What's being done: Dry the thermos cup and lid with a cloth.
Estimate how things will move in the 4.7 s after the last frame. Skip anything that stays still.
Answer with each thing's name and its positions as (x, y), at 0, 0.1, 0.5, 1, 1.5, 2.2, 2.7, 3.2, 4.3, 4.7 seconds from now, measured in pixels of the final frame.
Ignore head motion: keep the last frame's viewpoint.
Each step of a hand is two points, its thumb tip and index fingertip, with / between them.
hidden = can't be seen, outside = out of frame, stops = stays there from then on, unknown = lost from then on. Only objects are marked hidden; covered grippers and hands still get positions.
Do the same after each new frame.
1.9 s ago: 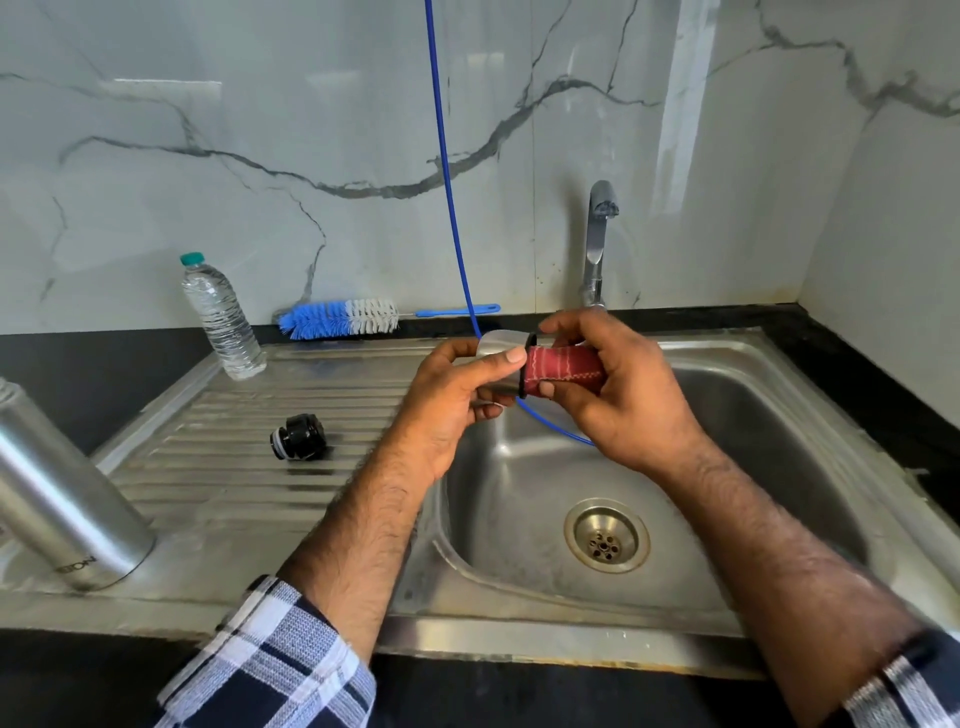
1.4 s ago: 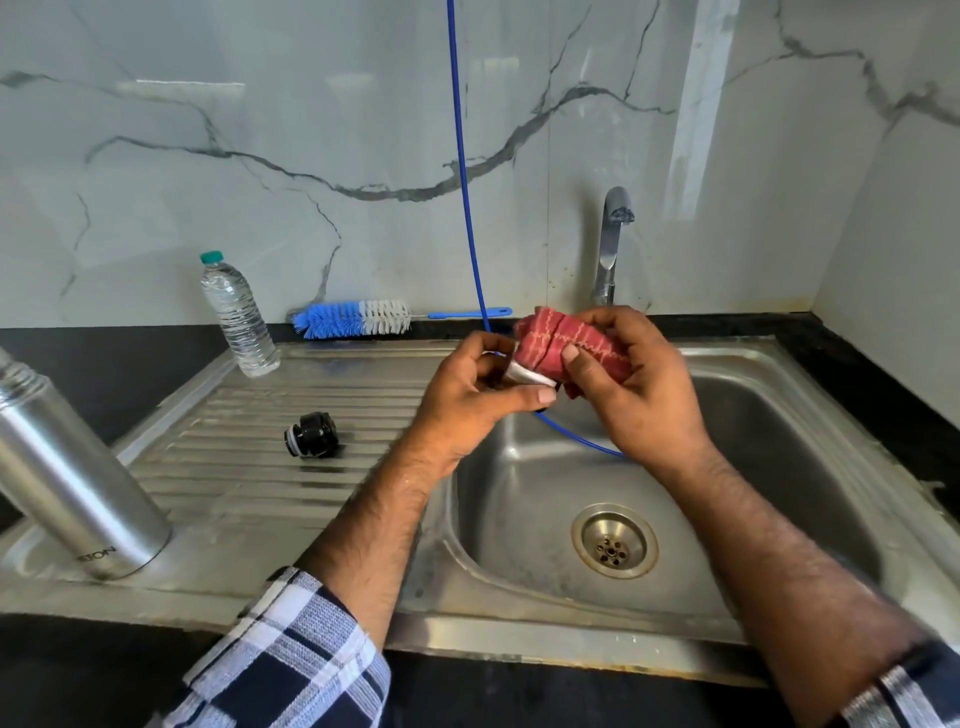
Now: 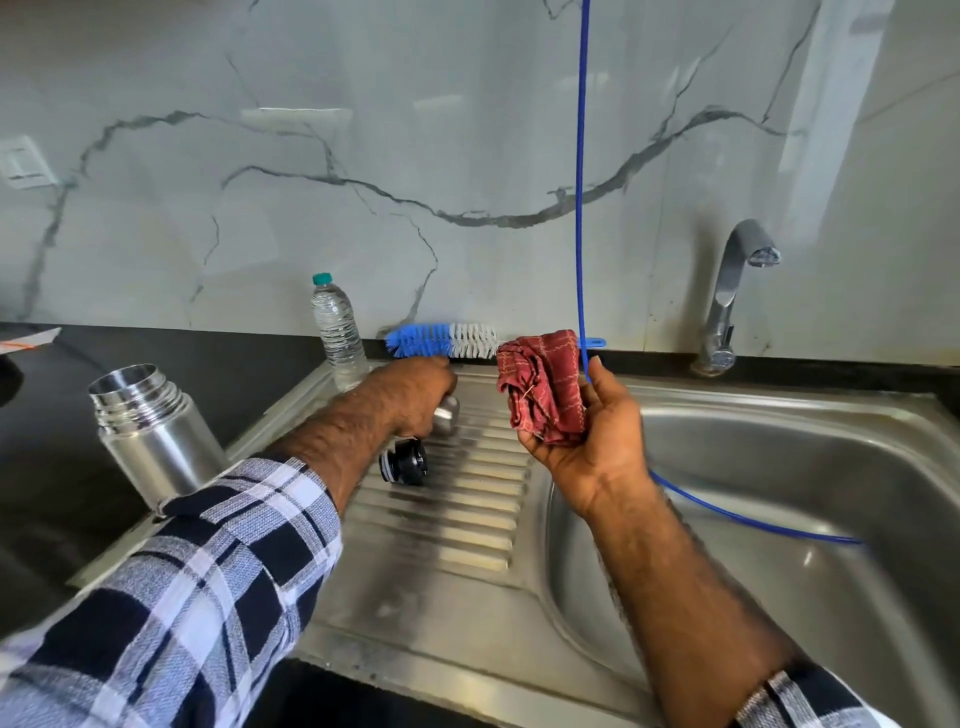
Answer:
red checked cloth: (543, 386) (543, 386) (547, 381) (648, 385) (898, 483) (841, 481) outside outside outside outside
left hand: (423, 431)/(445, 398) (420, 432)/(445, 398) (450, 405)/(462, 376) (653, 396)/(639, 383) (898, 453)/(866, 456) (778, 445)/(764, 454) (786, 434)/(822, 428) (852, 497)/(822, 456) outside outside
right hand: (585, 364)/(549, 372) (587, 361)/(547, 372) (572, 355)/(544, 364) (699, 364)/(691, 364) (951, 404)/(882, 412) outside/(950, 407) outside outside outside outside

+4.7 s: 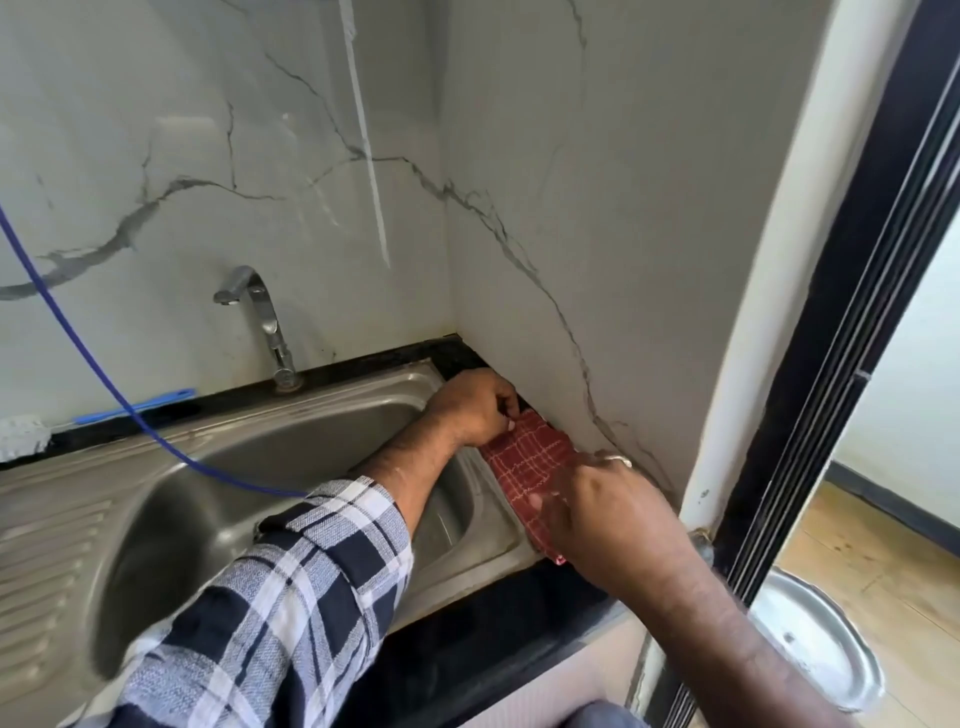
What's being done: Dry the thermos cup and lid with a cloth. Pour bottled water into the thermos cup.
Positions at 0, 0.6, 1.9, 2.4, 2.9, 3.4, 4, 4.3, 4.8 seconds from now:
red checked cloth: (531, 468) (495, 444) hidden hidden hidden hidden hidden hidden hidden
left hand: (509, 427)/(517, 417) (459, 442)/(453, 423) outside outside outside outside outside outside outside
right hand: (534, 494)/(565, 511) (468, 489)/(488, 474) outside outside outside outside outside outside outside

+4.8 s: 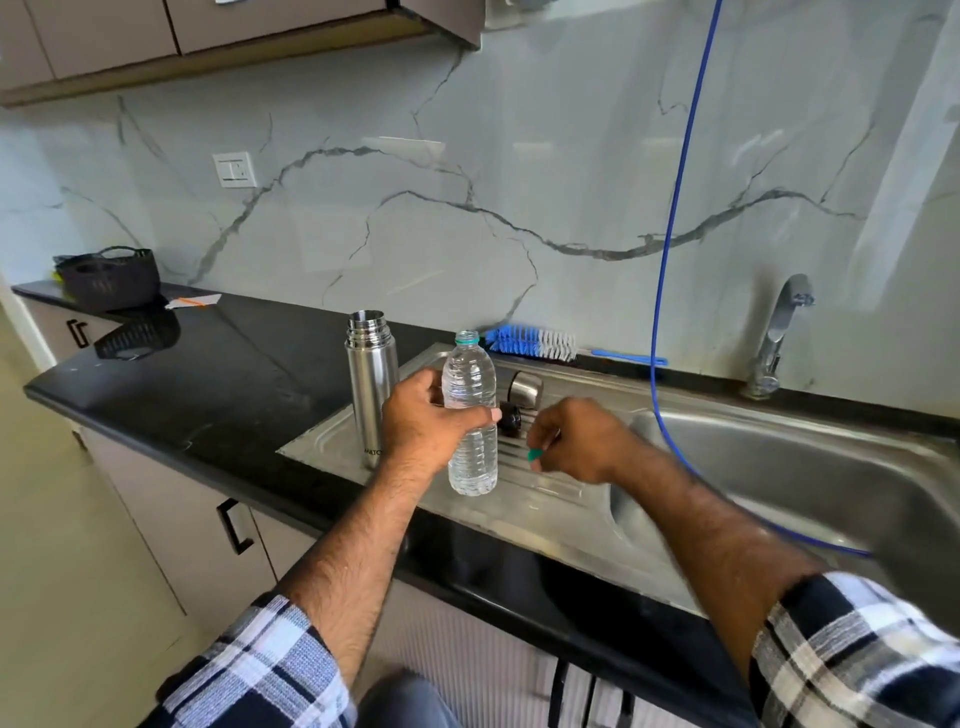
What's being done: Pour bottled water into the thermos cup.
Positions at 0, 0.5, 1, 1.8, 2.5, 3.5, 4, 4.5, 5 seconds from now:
clear plastic water bottle: (470, 416) (468, 414) (488, 412) (475, 398) (468, 414) (682, 345) (879, 396) (916, 387) (905, 372)
teal bottle cap: (534, 455) (533, 478) (531, 501) stops
steel thermos flask: (372, 387) (372, 387) (372, 387) (372, 387) (376, 391) (571, 367) (739, 424) (774, 445) (761, 440)
left hand: (498, 415)/(462, 392) (494, 414)/(459, 391) (516, 415)/(487, 387) (391, 387)/(357, 381) (403, 387)/(360, 366) (605, 370)/(558, 335) (786, 439)/(730, 389) (826, 463)/(766, 405) (813, 456)/(752, 402)
right hand: (538, 467)/(532, 451) (525, 496)/(526, 487) (464, 373)/(481, 372) (456, 347)/(467, 347) (456, 359)/(463, 351) (633, 339)/(665, 293) (803, 393)/(830, 322) (885, 405)/(873, 333) (884, 394)/(855, 310)

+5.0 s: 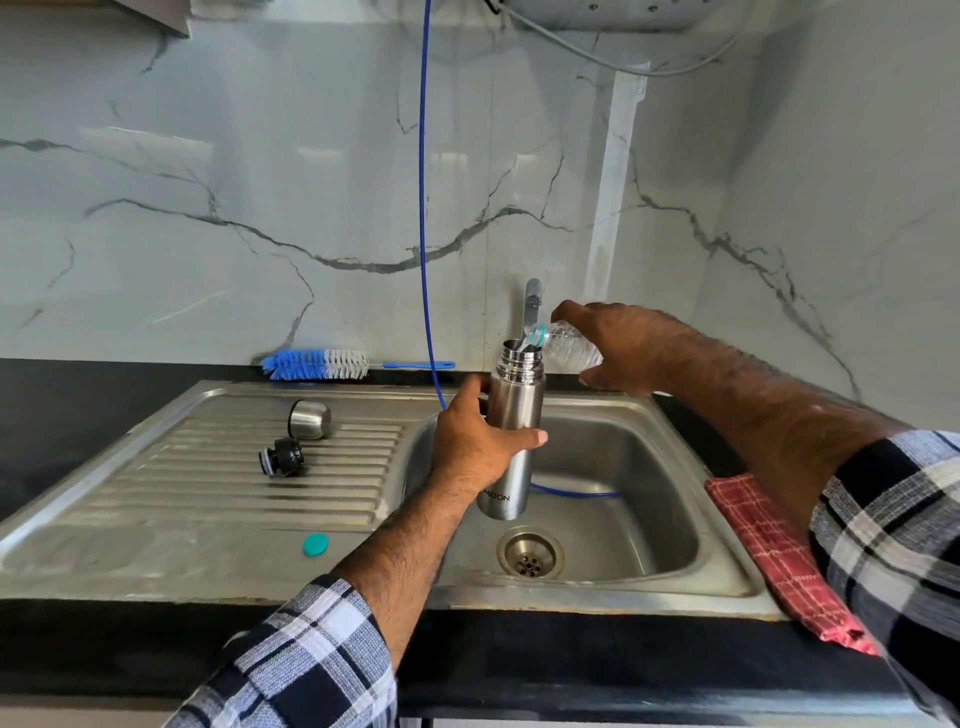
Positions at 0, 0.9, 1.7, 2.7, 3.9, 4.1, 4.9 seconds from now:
clear plastic water bottle: (594, 354) (583, 342) (584, 334) (588, 330) stops
right hand: (584, 374)/(558, 308) (580, 361)/(548, 296) (586, 349)/(544, 288) (592, 347)/(546, 284) (604, 339)/(546, 275) (604, 339)/(547, 276) (603, 337)/(543, 285)

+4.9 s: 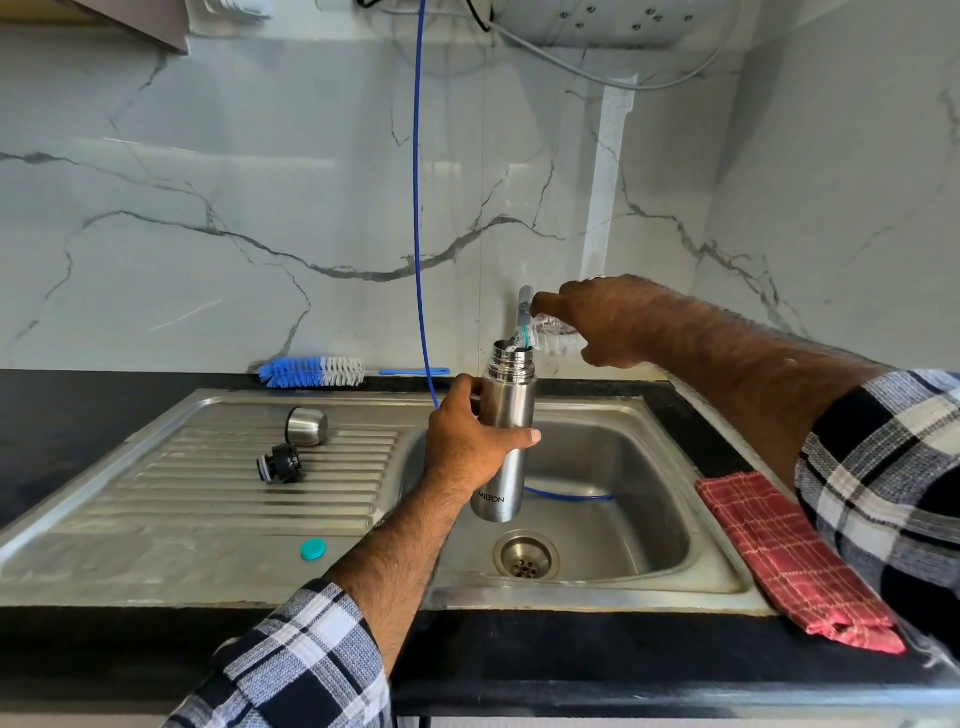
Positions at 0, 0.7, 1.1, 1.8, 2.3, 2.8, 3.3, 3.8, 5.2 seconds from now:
clear plastic water bottle: (579, 332) (575, 329) (571, 326) (573, 313) (579, 291) (554, 272) (529, 258) (528, 252) (371, 331)
steel thermos flask: (506, 431) (502, 431) (498, 429) (496, 431) (496, 435) (496, 441) (496, 439) (493, 438) (283, 388)
left hand: (539, 433)/(489, 396) (536, 433)/(486, 397) (533, 433)/(484, 396) (529, 435)/(481, 399) (531, 437)/(483, 397) (532, 444)/(485, 402) (531, 442)/(484, 401) (529, 442)/(480, 401) (323, 386)/(257, 354)
right hand: (592, 342)/(534, 292) (589, 340)/(536, 293) (584, 335)/(522, 289) (577, 329)/(512, 288) (572, 328)/(505, 296) (552, 329)/(480, 316) (552, 312)/(465, 308) (545, 301)/(461, 295) (343, 335)/(358, 293)

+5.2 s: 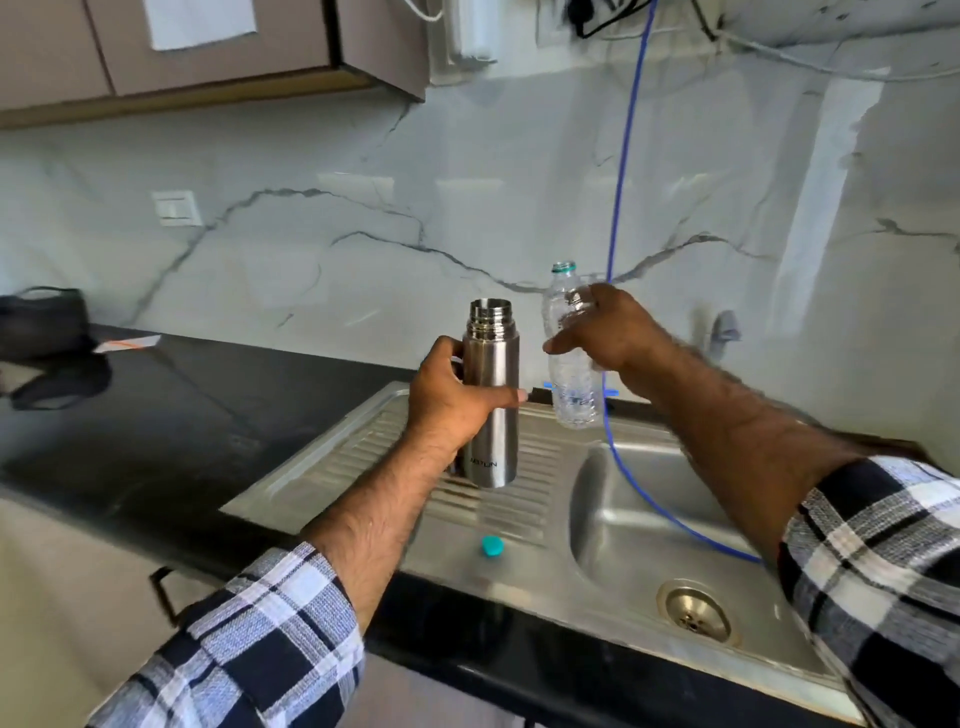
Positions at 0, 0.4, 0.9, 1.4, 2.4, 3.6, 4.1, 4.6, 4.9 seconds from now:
clear plastic water bottle: (573, 348) (429, 390) (395, 423) (436, 418) (454, 438) (552, 427) (557, 429) (533, 399) (497, 363)
teal bottle cap: (492, 545) (492, 545) (492, 545) (492, 545) (486, 543) (608, 381) (590, 362) (572, 345) (535, 303)
steel thermos flask: (490, 393) (354, 409) (333, 439) stops
left hand: (526, 396)/(472, 361) (386, 413)/(338, 381) (365, 443)/(316, 415) (348, 432)/(297, 401) (478, 460)/(449, 445) (550, 481)/(529, 421) (546, 481)/(535, 420) (548, 449)/(511, 398) (498, 419)/(459, 392)
right hand: (548, 350)/(562, 311) (407, 393)/(428, 353) (372, 426)/(397, 382) (419, 416)/(442, 374) (487, 554)/(479, 534) (615, 386)/(604, 368) (609, 369)/(648, 413) (549, 347)/(568, 374) (516, 309)/(533, 319)

